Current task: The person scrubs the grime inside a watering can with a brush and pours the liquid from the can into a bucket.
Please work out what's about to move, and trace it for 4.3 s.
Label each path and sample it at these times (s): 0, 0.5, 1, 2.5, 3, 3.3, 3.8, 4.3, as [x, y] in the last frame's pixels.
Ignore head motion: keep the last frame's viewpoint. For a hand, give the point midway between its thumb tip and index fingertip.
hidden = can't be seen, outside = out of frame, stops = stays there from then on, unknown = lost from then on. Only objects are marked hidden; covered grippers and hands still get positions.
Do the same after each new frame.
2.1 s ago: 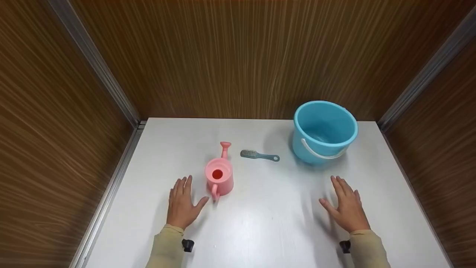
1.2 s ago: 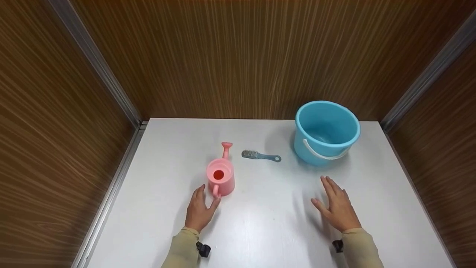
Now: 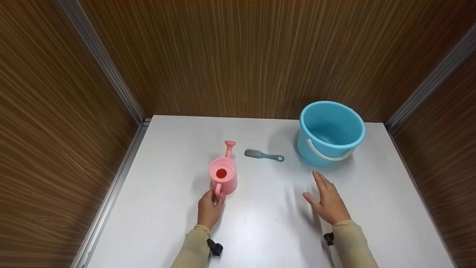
right hand: [311, 182] [303, 177] [294, 171] [281, 159] [278, 156] [275, 156] [277, 159] [277, 160]

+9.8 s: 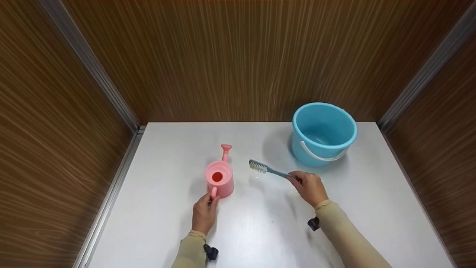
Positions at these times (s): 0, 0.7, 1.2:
blue-gray scrub brush: [270, 170] [263, 164] [253, 166]
right hand: [291, 176] [287, 168] [277, 168]

